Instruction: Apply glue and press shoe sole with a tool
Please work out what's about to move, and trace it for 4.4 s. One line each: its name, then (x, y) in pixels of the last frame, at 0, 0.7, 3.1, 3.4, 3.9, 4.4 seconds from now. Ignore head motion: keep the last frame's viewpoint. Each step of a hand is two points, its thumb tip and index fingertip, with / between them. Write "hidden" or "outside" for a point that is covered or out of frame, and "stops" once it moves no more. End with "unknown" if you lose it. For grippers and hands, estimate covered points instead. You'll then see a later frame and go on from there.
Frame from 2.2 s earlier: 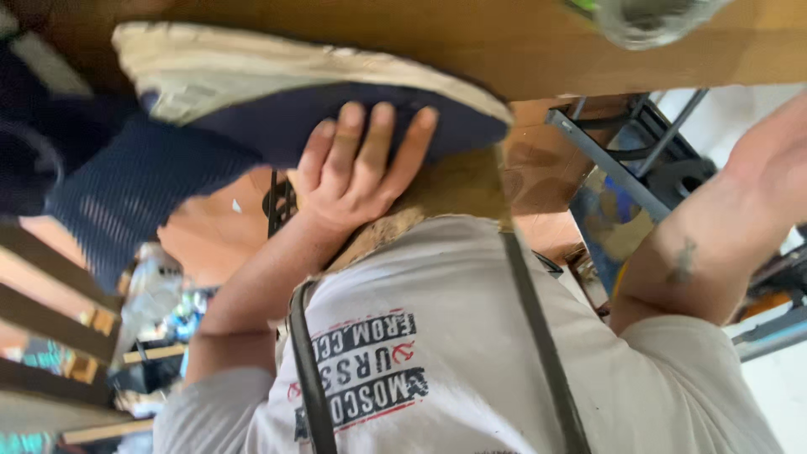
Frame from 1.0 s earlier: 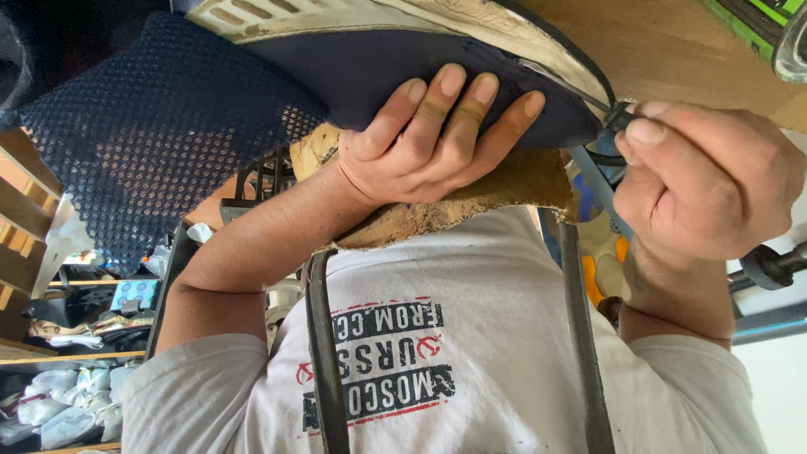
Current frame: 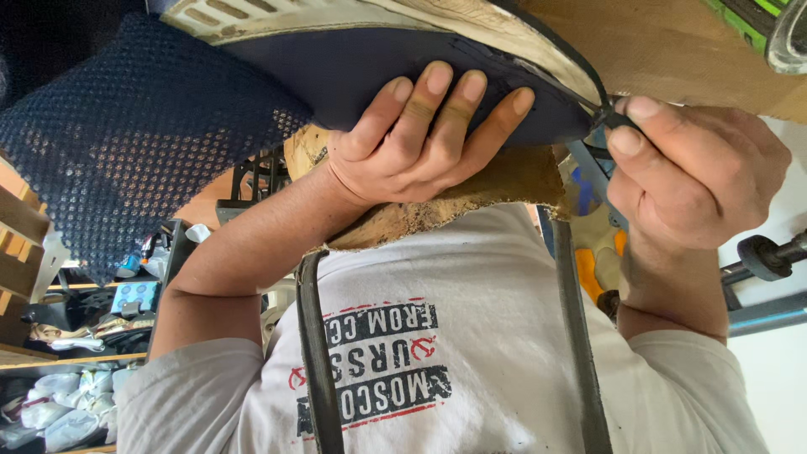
navy sneaker with white sole: (385, 45) (384, 48) (401, 51) (379, 51) (375, 64) (371, 56)
small black-handled screwdriver: (604, 113) (604, 122) (691, 168) (613, 121) (597, 108) (604, 116)
left hand: (503, 125)/(526, 102) (509, 123)/(525, 103) (518, 115)/(535, 109) (509, 119)/(529, 101) stops
right hand: (638, 132)/(620, 139) (637, 134)/(628, 147) (760, 206)/(707, 207) (650, 153)/(668, 137) (625, 135)/(641, 119) (630, 143)/(632, 137)

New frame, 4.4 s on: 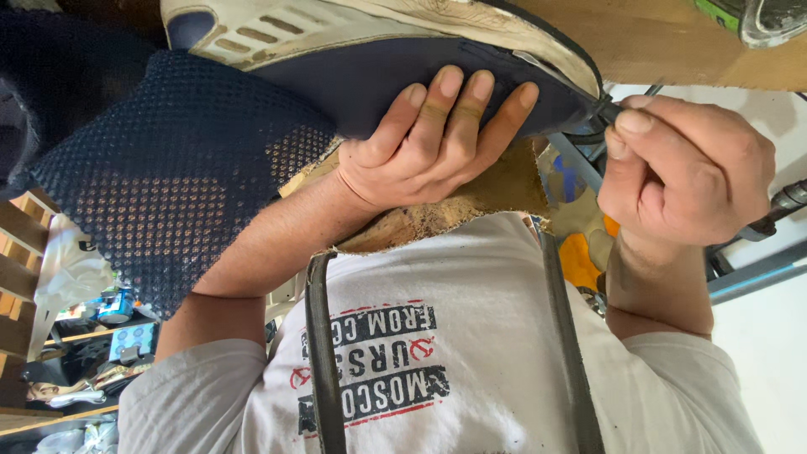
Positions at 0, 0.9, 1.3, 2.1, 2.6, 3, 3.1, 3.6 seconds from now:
navy sneaker with white sole: (382, 53) (382, 53) (374, 52) (374, 51) (376, 52) (376, 56) (377, 59) (368, 82)
small black-handled screwdriver: (603, 108) (598, 114) (587, 118) (584, 115) (594, 97) (596, 90) (597, 92) (608, 108)
left hand: (508, 117)/(530, 95) (505, 116)/(528, 95) (501, 113)/(524, 91) (504, 111)/(524, 90) (505, 118)/(524, 97) (502, 124)/(524, 100) (505, 123)/(524, 102) (494, 144)/(511, 129)
right hand: (628, 133)/(629, 128) (630, 136)/(619, 139) (611, 147)/(602, 150) (602, 144)/(600, 144) (622, 117)/(629, 99) (632, 96)/(629, 86) (631, 100)/(632, 88) (652, 106)/(643, 107)

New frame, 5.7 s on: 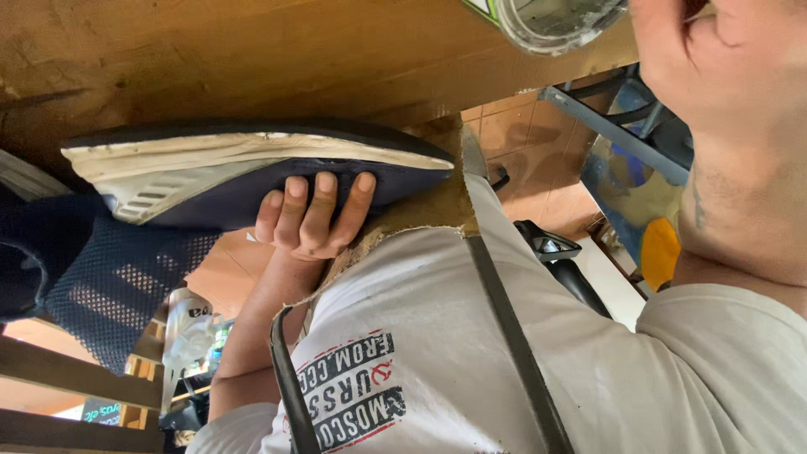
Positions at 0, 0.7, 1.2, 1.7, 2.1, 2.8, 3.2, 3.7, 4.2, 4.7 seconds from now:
small black-handled screwdriver: hidden hidden (455, 154) (446, 147) (435, 152) (444, 152) (440, 149) (429, 154) (431, 149) (437, 163)
left hand: (364, 190)/(366, 187) (377, 181)/(369, 181) stops

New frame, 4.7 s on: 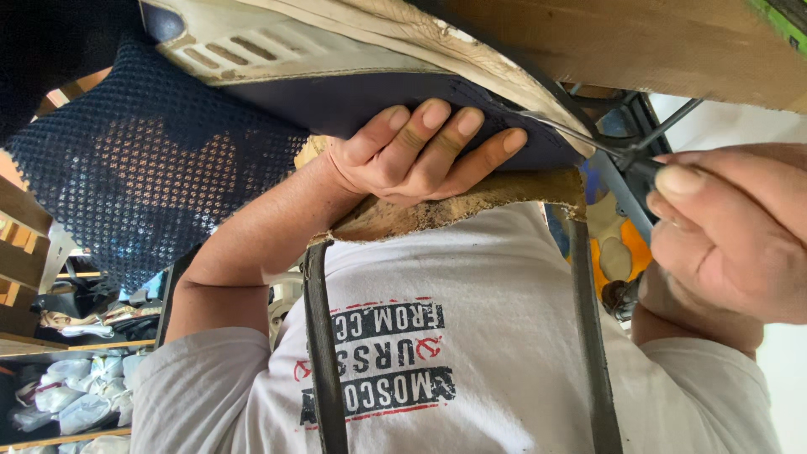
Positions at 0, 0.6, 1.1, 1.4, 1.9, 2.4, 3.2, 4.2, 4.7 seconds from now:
navy sneaker with white sole: (363, 67) (362, 69) (362, 67) (364, 69) (361, 69) (363, 72) (373, 68) (377, 79) (408, 52)
small black-handled screwdriver: (625, 159) (620, 137) (609, 149) (622, 154) (606, 149) (607, 164) outside (739, 131) (656, 147)
left hand: (505, 152)/(516, 145) (510, 152)/(517, 148) (510, 152)/(518, 144) (506, 151)/(517, 146) (506, 153)/(516, 147) (504, 155)/(514, 149) (495, 161)/(515, 155) (489, 153)/(511, 154) (517, 138)/(538, 136)
right hand: (668, 175)/(665, 176) (683, 127)/(666, 161) (651, 157)/(654, 181) (665, 169)/(671, 182) (649, 188)/(655, 158) (653, 204)/(645, 169) outside outside (744, 153)/(721, 148)

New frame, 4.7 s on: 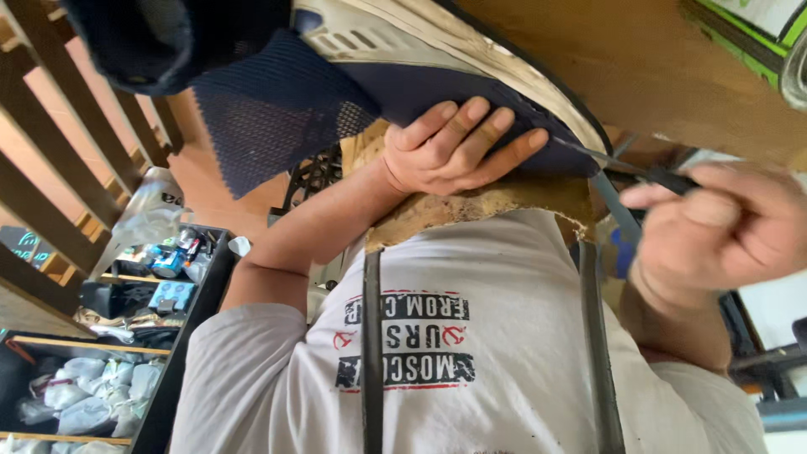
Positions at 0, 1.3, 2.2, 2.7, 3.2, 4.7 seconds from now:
navy sneaker with white sole: (441, 73) (449, 85) (458, 85) (456, 85) (463, 82) (445, 118)
small black-handled screwdriver: (651, 174) (607, 143) (654, 161) (638, 131) (669, 158) (806, 128)
left hand: (524, 150)/(540, 144) (526, 159)/(537, 151) (526, 156)/(539, 151) (513, 149)/(534, 141) (485, 129)/(510, 126) (425, 120)/(461, 128)
right hand: (727, 181)/(706, 176) (660, 139)/(644, 145) (712, 175)/(696, 172) (695, 141)/(682, 139) (715, 179)/(705, 169) outside

